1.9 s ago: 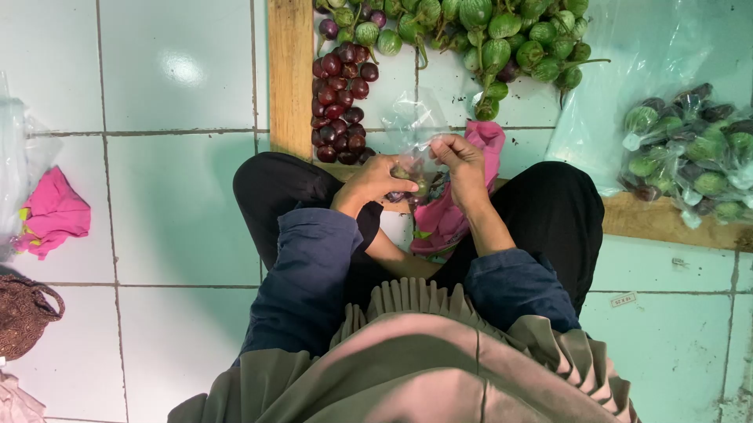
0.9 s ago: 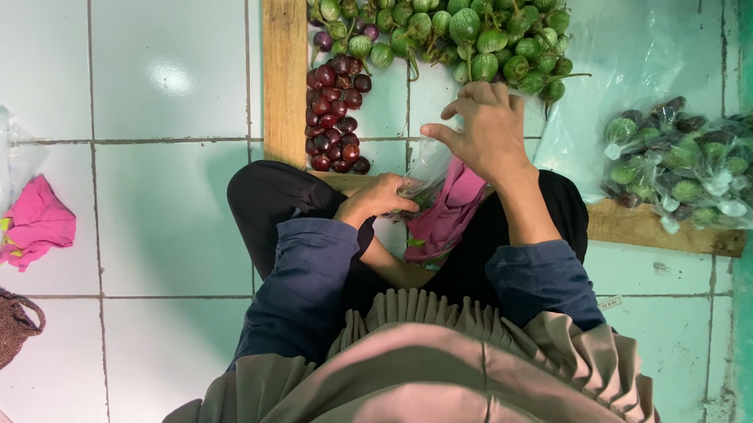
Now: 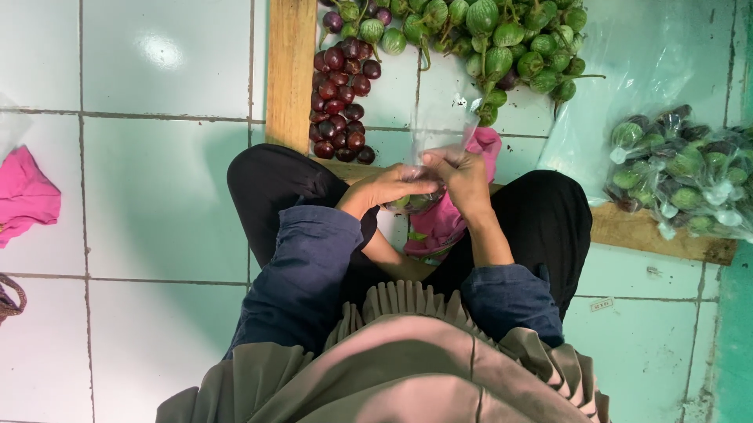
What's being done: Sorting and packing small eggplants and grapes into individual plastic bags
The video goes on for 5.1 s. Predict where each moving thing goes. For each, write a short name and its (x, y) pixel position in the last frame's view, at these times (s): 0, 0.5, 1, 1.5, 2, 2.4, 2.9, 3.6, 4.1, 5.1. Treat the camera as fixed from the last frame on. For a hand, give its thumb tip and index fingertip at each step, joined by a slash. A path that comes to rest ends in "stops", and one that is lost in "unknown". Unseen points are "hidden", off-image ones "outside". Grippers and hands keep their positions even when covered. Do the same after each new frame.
clear bag filled with small eggplants: (421, 190) (424, 188) (439, 198) (457, 169) (420, 176) (433, 183) (373, 199) (374, 187) (395, 188) (416, 183)
left hand: (441, 190)/(445, 181) (438, 180)/(440, 187) (455, 179)/(457, 192) (479, 158)/(477, 169) (431, 147)/(432, 165) (446, 165)/(435, 185) (411, 174)/(398, 174) (407, 154)/(400, 171) (414, 164)/(415, 174) (413, 158)/(416, 150)
right hand: (427, 154)/(426, 156) (417, 166)/(419, 155) (539, 87)/(533, 86) (481, 116)/(484, 121) (531, 105)/(522, 95) (465, 131)/(465, 126) (434, 172)/(419, 149) (479, 144)/(484, 114) (433, 184)/(432, 199) (425, 165)/(418, 164)

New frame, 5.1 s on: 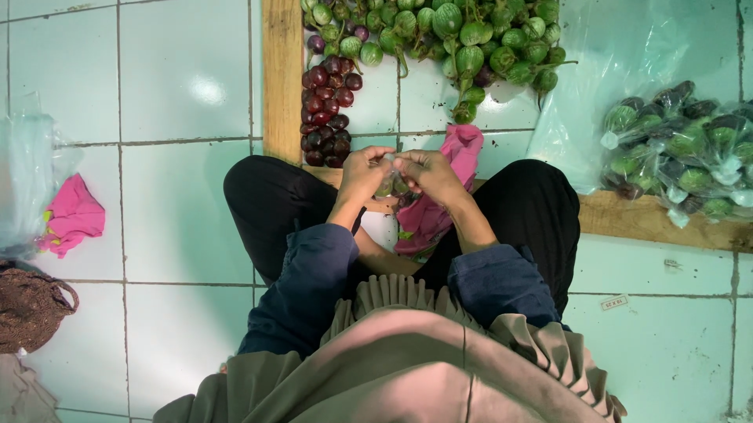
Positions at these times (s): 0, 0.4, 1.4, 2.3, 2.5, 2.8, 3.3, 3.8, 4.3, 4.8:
clear bag filled with small eggplants: (394, 182) (397, 183) (388, 185) (394, 179) (396, 181) (396, 182) (433, 177) (690, 181) outside (679, 45)
left hand: (390, 159)/(394, 151) (393, 161)/(385, 162) (386, 162)/(384, 163) (394, 167)/(396, 150) (386, 162)/(398, 153) (394, 158)/(396, 155) (427, 155)/(431, 153) (666, 177)/(655, 153) outside (696, 200)/(741, 165)
right hand: (397, 163)/(393, 163) (399, 169)/(393, 167) (397, 169)/(393, 131) (400, 156)/(402, 154) (401, 157)/(403, 154) (400, 157)/(401, 154) (440, 158)/(439, 144) (704, 179)/(713, 172) outside outside

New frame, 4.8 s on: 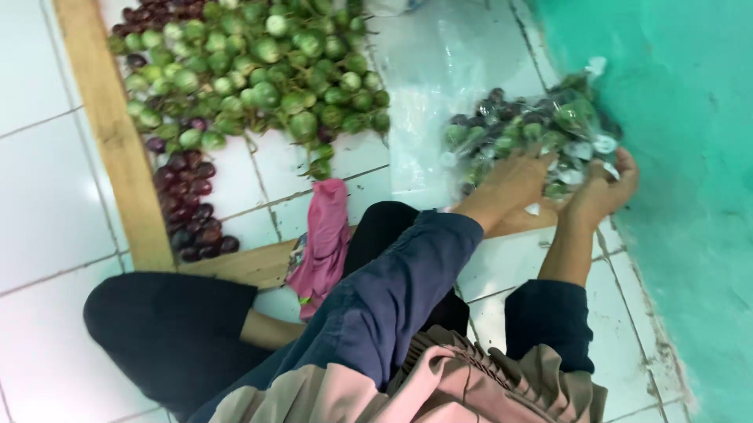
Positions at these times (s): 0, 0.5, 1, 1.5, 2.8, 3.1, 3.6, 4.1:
pink printed cloth: (321, 244) (321, 244) (310, 264) (333, 261) (284, 280) (281, 277) (292, 268) (295, 270)
left hand: (534, 193)/(555, 154) (365, 192)/(370, 179) (198, 197)/(201, 185) (228, 176)/(228, 167) (282, 230)/(291, 226) (278, 232)/(286, 229) (276, 229)/(280, 229) (283, 233)/(288, 227)
right hand: (597, 163)/(620, 151) (367, 170)/(362, 156) (323, 215)/(330, 195) (338, 221)/(342, 212) (274, 247)/(266, 235) (264, 250)/(259, 227) (276, 232)/(281, 226) (283, 238)/(264, 232)

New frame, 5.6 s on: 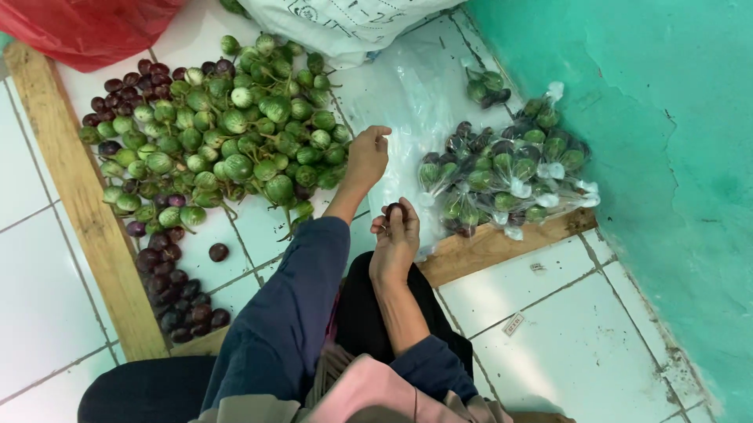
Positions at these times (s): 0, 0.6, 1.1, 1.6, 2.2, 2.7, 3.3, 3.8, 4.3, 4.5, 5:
small dark purple eggplant: (394, 211) (390, 216) (389, 209) (363, 218) hidden hidden (283, 280) (266, 309) (272, 310) (275, 302) (270, 310)
clear plastic bag: (398, 147) (398, 139) (376, 129) (279, 312) (265, 331) (270, 324) (248, 358) (247, 369) (252, 365) stops
left hand: (382, 139)/(388, 130) (393, 134)/(381, 123) (366, 117)/(361, 125) (244, 317)/(259, 304) (247, 352)/(235, 355) (260, 339)/(254, 338) (245, 334)/(242, 328) (245, 340)/(242, 336) stops
right hand: (399, 211)/(401, 201) (394, 211)/(399, 201) (394, 211)/(398, 200) (359, 228)/(357, 213) (265, 308)/(262, 298) (255, 309)/(258, 306) (261, 305)/(250, 289) (246, 336)/(243, 317) (252, 331)/(249, 311) (257, 321)/(254, 301) (251, 335)/(246, 316)

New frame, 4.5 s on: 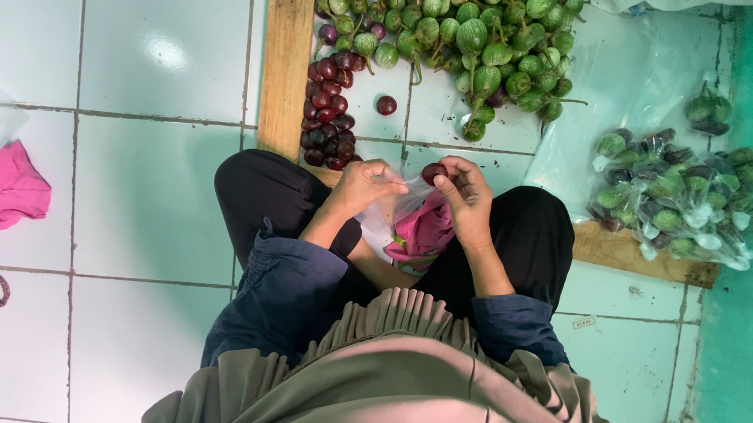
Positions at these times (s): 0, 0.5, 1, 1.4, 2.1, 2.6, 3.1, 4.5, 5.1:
pink printed cloth: (422, 226) (422, 226) (422, 226) (422, 226) (422, 226) (422, 226) (426, 224) (401, 209) (402, 202)
small dark purple eggplant: (433, 174) (428, 177) (415, 180) (407, 182) (402, 164) (418, 122) (433, 83) stops
small dark red eggplant: (386, 105) (386, 105) (386, 105) (386, 105) (386, 105) (393, 113) (401, 149) hidden (399, 201)
clear plastic bag: (395, 209) (391, 211) (390, 215) (386, 219) (400, 131) (414, 89) (397, 115) stops
left hand: (406, 192)/(403, 185) (407, 191)/(401, 183) (412, 189)/(412, 182) (401, 176)/(407, 187) (379, 102)/(389, 102) (393, 121)/(399, 105) (405, 146)/(410, 138) (406, 183)/(408, 185) (403, 184)/(408, 181)
right hand: (438, 176)/(445, 158) (428, 184)/(435, 166) (416, 188)/(430, 173) (404, 190)/(412, 180) (431, 125)/(435, 127) (445, 152)/(462, 125) (444, 183)/(443, 174) (396, 202)/(405, 168) (417, 197)/(408, 172)

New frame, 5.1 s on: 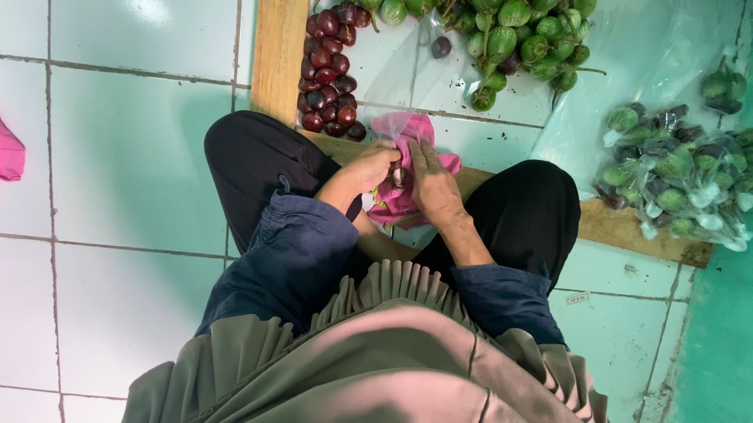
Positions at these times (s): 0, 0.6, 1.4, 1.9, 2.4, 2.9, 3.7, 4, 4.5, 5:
pink printed cloth: (402, 176) (405, 183) (407, 180) (410, 177) (403, 204) stops
small dark purple eggplant: (441, 47) (441, 47) (441, 47) (441, 47) (441, 47) (441, 47) (441, 47) (436, 58) (436, 66) hidden
small dark red eggplant: (399, 175) (405, 161) (399, 171) (407, 160) (414, 153) (428, 153) (416, 160) (403, 169) (441, 149) (466, 88)
clear plastic bag: (408, 80) (408, 80) (408, 80) (408, 80) (408, 80) (408, 80) (401, 92) (400, 102) (399, 108) (428, 85)
left hand: (403, 157)/(409, 155) (419, 142)/(416, 150) (410, 152)/(413, 156) (422, 151)/(419, 154) (422, 142)/(417, 141) (386, 139)/(376, 139) (396, 129)/(399, 95) (408, 140)/(410, 117) (410, 152)/(416, 114) (453, 75)/(473, 60)
right hand: (418, 172)/(411, 144) (428, 153)/(423, 146) (415, 167)/(414, 147) (433, 160)/(428, 155) (437, 156)/(448, 137) (421, 155)/(426, 137) (408, 166)/(417, 143) (395, 172)/(402, 153) (434, 150)/(447, 130) (453, 94)/(471, 62)

